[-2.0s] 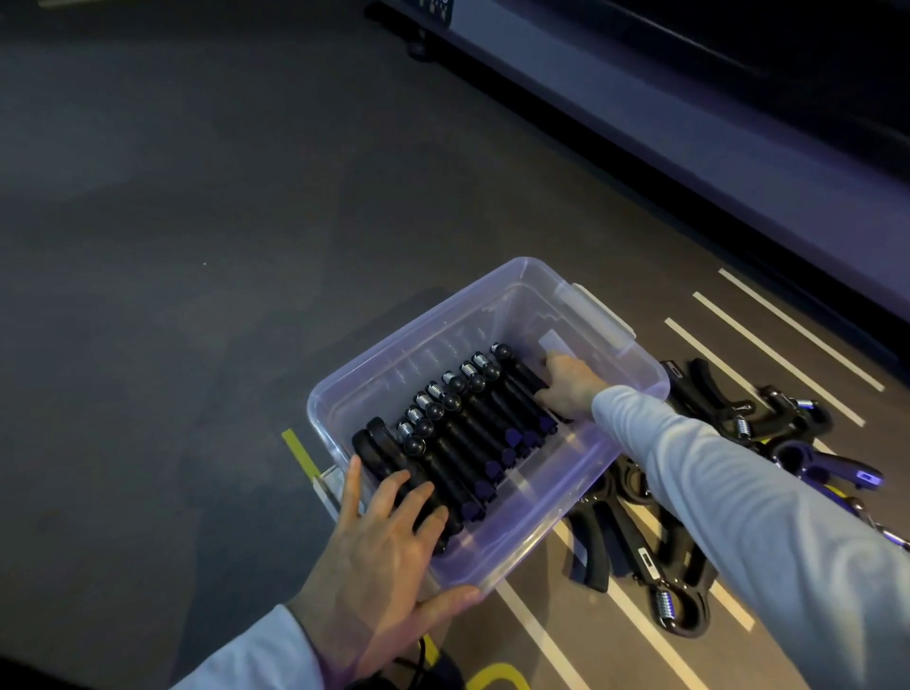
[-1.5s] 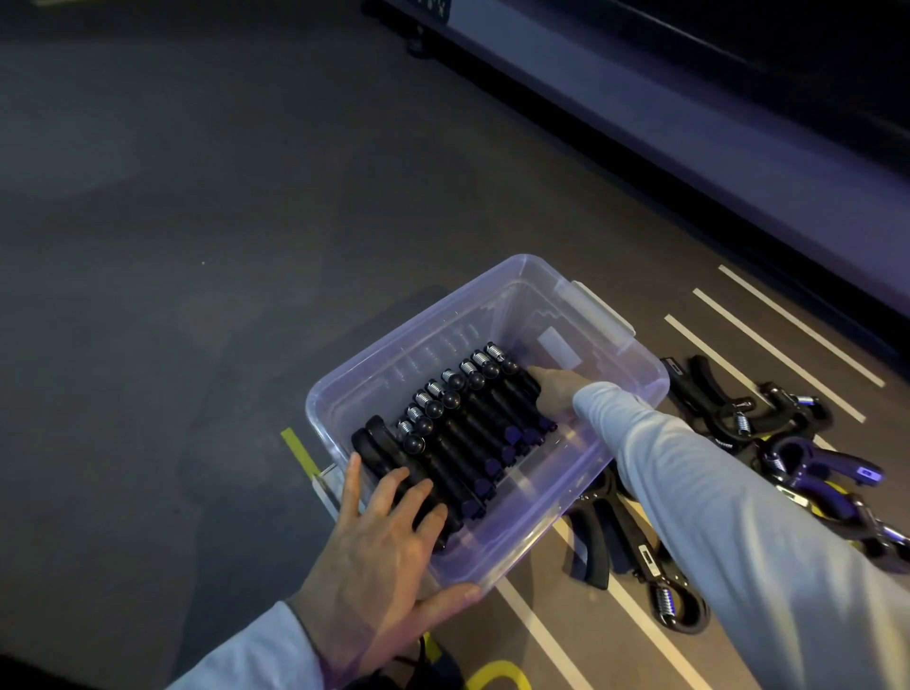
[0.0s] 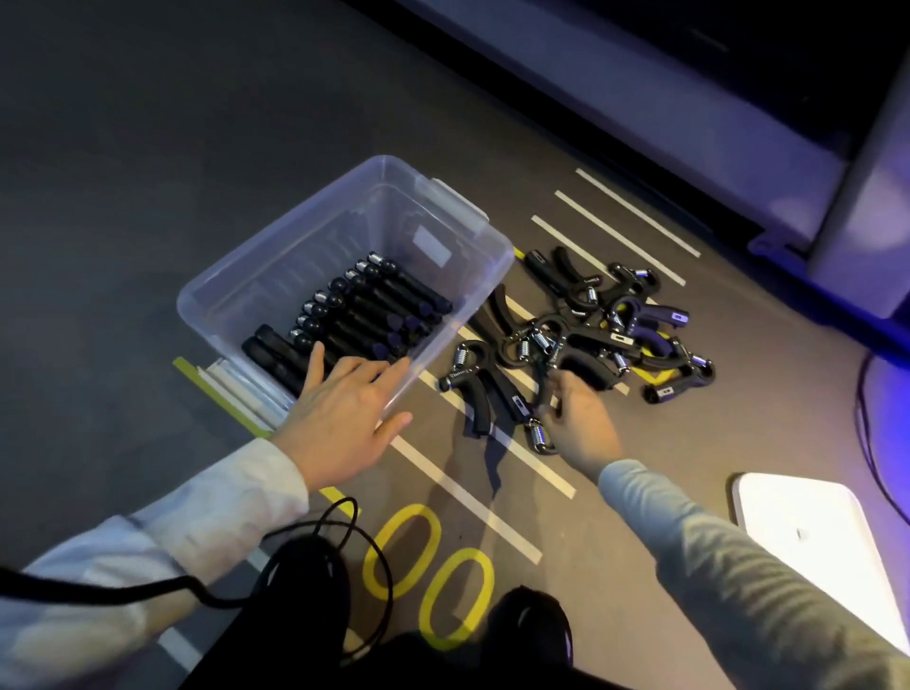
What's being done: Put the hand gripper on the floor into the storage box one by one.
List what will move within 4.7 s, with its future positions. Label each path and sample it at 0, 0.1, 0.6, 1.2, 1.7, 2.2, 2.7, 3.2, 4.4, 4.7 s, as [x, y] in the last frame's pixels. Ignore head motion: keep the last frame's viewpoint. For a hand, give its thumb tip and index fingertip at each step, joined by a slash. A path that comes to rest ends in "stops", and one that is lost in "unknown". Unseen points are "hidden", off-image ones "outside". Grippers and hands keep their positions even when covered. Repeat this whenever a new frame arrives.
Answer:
black hand gripper with steel spring: [543, 410] [543, 410] [555, 413] [575, 430] [603, 438] [602, 370] [439, 288] [323, 222] [403, 262] [403, 263]
left hand: [413, 407]/[411, 347] [411, 408]/[410, 344] [398, 402]/[433, 336] [397, 399]/[434, 328] [405, 398]/[435, 326] [448, 396]/[443, 320] [379, 330]/[384, 254] [321, 269]/[326, 297] [397, 416]/[405, 356] [396, 412]/[406, 356]
right hand: [542, 404]/[546, 376] [543, 423]/[551, 396] [560, 437]/[574, 439] [592, 457]/[592, 464] [644, 441]/[638, 440] [654, 361]/[630, 366] [467, 229]/[460, 258] [302, 201]/[303, 209] [398, 260]/[417, 258] [423, 265]/[424, 259]

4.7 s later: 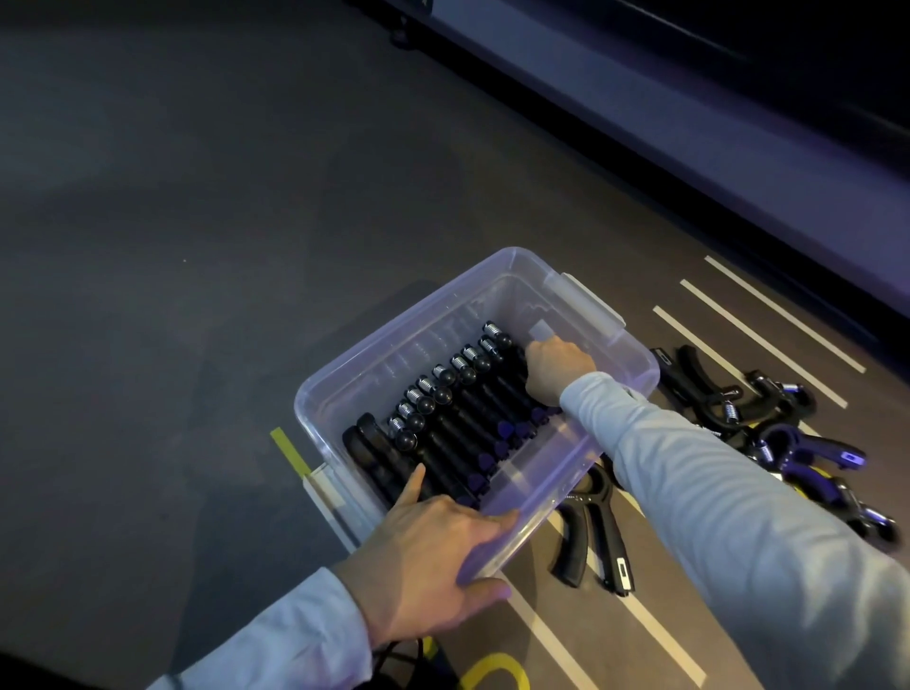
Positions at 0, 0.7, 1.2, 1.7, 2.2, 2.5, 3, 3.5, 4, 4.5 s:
black hand gripper with counter: [591, 522] [591, 522] [591, 522] [584, 516] [648, 541] [645, 406] [466, 394] [405, 483] [401, 474] [414, 439]
left hand: [514, 573]/[527, 492] [610, 544]/[578, 441] [574, 570]/[568, 466] [538, 553]/[559, 472] [535, 541]/[553, 467] [441, 467]/[446, 412] [419, 482]/[336, 375] [374, 444]/[368, 402] [396, 452]/[394, 419] [378, 452]/[365, 375]
right hand: [541, 365]/[539, 355] [607, 345]/[609, 322] [680, 581]/[688, 547] [609, 549]/[626, 532] [652, 575]/[654, 562] [622, 452]/[625, 445] [496, 414]/[490, 421] [425, 485]/[427, 505] [399, 503]/[425, 504] [443, 460]/[450, 444]

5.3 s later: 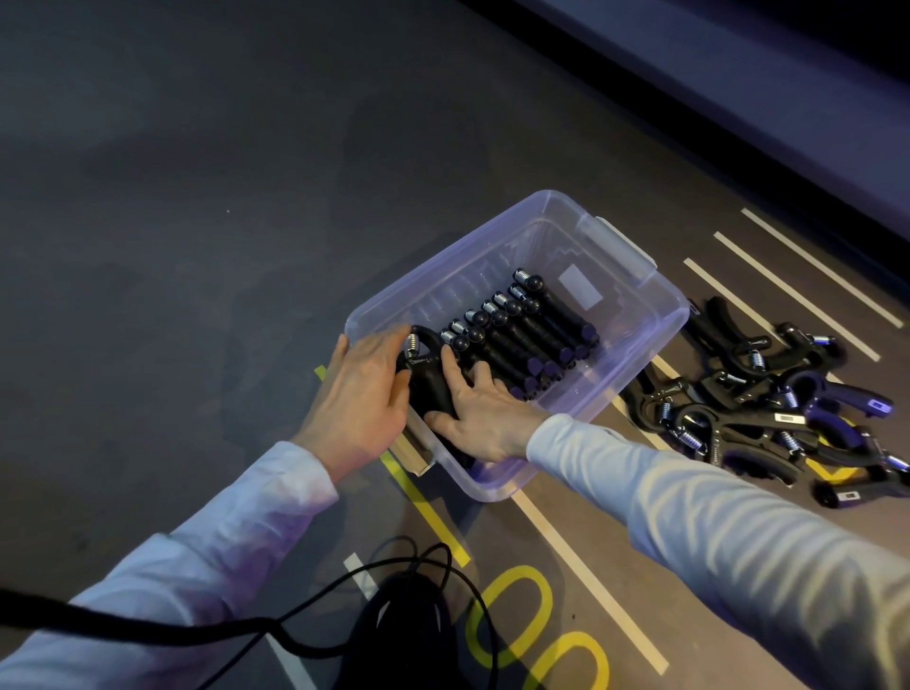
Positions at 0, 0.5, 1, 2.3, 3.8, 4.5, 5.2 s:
black hand gripper with counter: [428, 376] [436, 377] [546, 281] [454, 370] [419, 368] stops
black hand gripper with counter: [732, 431] [732, 431] [732, 431] [732, 431] [737, 428] [770, 417] [553, 278]
left hand: [399, 363]/[413, 313] [416, 370]/[416, 327] [529, 380]/[514, 323] [427, 352]/[431, 303] [638, 446]/[602, 385] [589, 432]/[616, 366] [527, 419]/[493, 373]
right hand: [427, 410]/[444, 341] [441, 412]/[458, 341] [555, 313]/[570, 260] [451, 391]/[461, 381] [743, 444]/[744, 391] [770, 445]/[773, 414] [547, 285]/[557, 281]

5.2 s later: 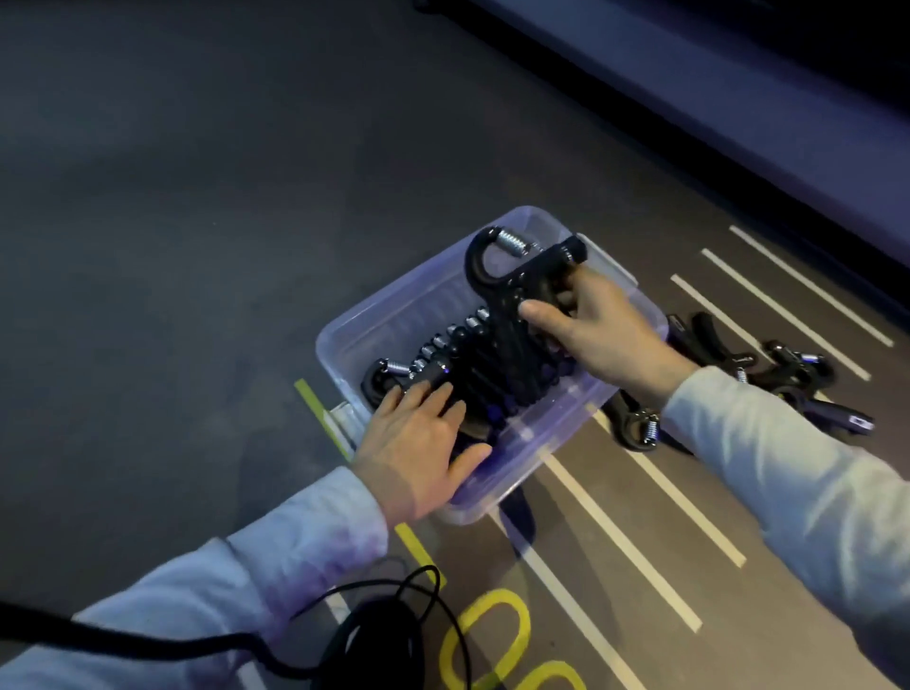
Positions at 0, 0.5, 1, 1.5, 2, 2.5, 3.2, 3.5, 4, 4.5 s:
black hand gripper with counter: [519, 296] [464, 348] [456, 344] [441, 352] [447, 359] [444, 360] [456, 359] [474, 376] stops
left hand: [497, 438]/[468, 389] [485, 449]/[460, 403] [485, 437]/[452, 387] [476, 435]/[453, 395] [464, 420]/[457, 373] [460, 409]/[460, 345] [470, 408]/[466, 330] [592, 407]/[579, 324] [563, 461]/[587, 390] [566, 435]/[616, 361]
right hand: [517, 302]/[527, 298] [477, 342]/[476, 356] [468, 330]/[486, 331] [457, 351]/[474, 358] [470, 371]/[472, 369] [470, 375]/[468, 369] [469, 379]/[463, 367] [636, 282]/[621, 276] [743, 459]/[750, 420] [734, 438]/[725, 399]

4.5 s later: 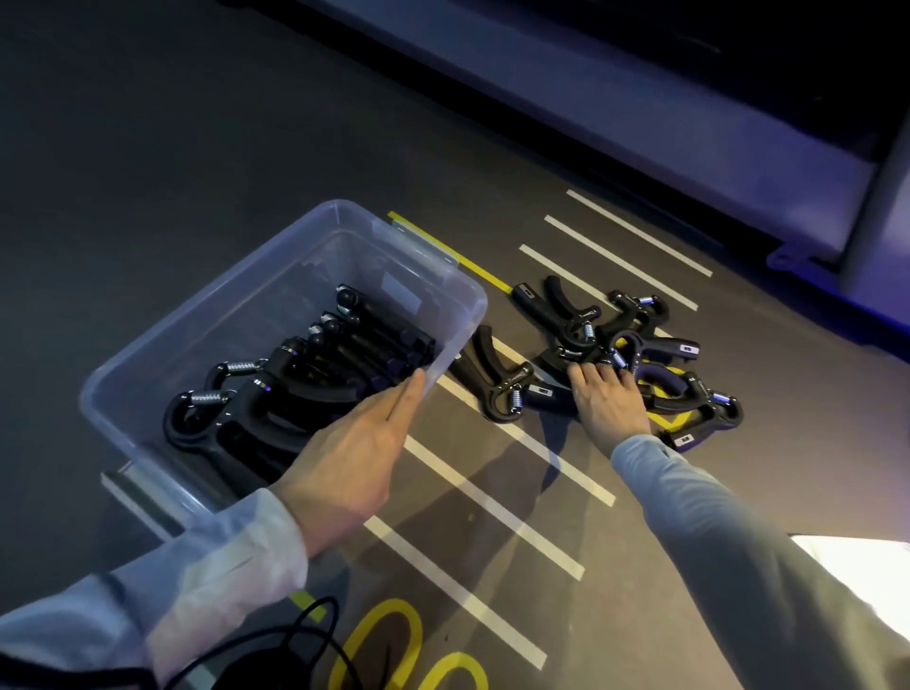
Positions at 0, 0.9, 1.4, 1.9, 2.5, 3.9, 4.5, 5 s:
black hand gripper with counter: [566, 398] [548, 220] [292, 269] [272, 241] [314, 322] [285, 369] [295, 374] [305, 368]
left hand: [391, 430]/[421, 344] [364, 356]/[341, 286] [242, 289]/[267, 272] [187, 242]/[263, 294] [317, 398]/[317, 376] [279, 416]/[293, 389] [280, 420]/[292, 378] [277, 418]/[298, 375]
right hand: [583, 388]/[570, 353] [564, 245]/[590, 173] [342, 248]/[315, 183] [300, 252]/[322, 252] [337, 351]/[341, 324] [321, 400]/[279, 377] [326, 410]/[305, 405] [347, 399]/[339, 392]

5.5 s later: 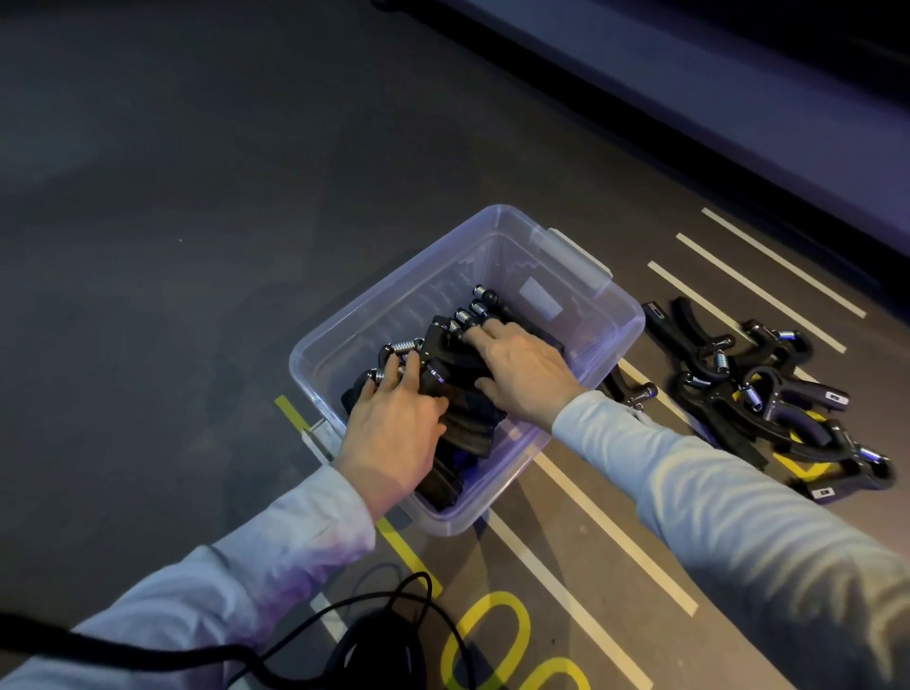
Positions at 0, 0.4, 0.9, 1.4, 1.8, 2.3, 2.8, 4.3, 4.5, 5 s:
black hand gripper with counter: [630, 393] [630, 393] [630, 393] [630, 393] [630, 393] [625, 392] [644, 409] [447, 276] [442, 274] [491, 326]
left hand: [446, 411]/[455, 388] [430, 420]/[457, 375] [423, 428]/[458, 382] [487, 425]/[478, 370] [599, 442]/[581, 381] [552, 435]/[595, 360] [545, 437]/[585, 361] [472, 316]/[500, 307] [473, 314]/[496, 310] [491, 400]/[490, 353]
right hand: [482, 373]/[470, 335] [500, 362]/[487, 341] [501, 367]/[473, 346] [558, 341]/[542, 307] [673, 417]/[668, 389] [609, 423]/[617, 394] [634, 433]/[647, 420] [479, 335]/[491, 290] [462, 332]/[461, 304] [536, 356]/[536, 334]

